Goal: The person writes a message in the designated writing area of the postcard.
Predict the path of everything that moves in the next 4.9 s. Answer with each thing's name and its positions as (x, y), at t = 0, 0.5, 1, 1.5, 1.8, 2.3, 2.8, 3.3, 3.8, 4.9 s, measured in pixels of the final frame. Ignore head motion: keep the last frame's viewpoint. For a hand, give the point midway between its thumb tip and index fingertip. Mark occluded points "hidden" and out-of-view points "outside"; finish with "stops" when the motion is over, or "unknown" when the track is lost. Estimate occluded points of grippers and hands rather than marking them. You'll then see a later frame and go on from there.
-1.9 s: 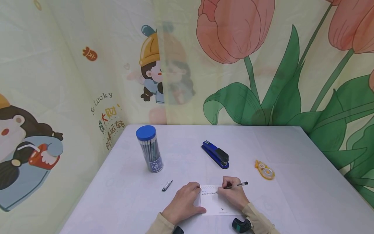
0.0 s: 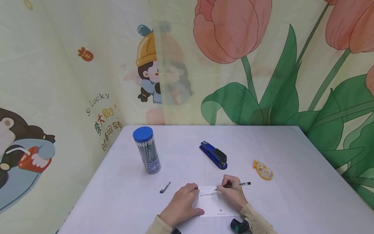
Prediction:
black gel pen with clear barrel: (233, 187) (234, 186) (234, 186) (239, 184) (244, 185) (248, 185) stops
clear pen cap with black clip: (165, 187) (165, 187) (165, 187) (165, 187) (165, 187) (165, 187) (167, 188) (166, 188) (173, 185) (200, 187)
left hand: (201, 203) (201, 203) (201, 203) (198, 197) (186, 188) (172, 184) (167, 189) (163, 190) (170, 187) (198, 187)
right hand: (219, 189) (220, 188) (220, 188) (224, 184) (228, 185) (232, 185) stops

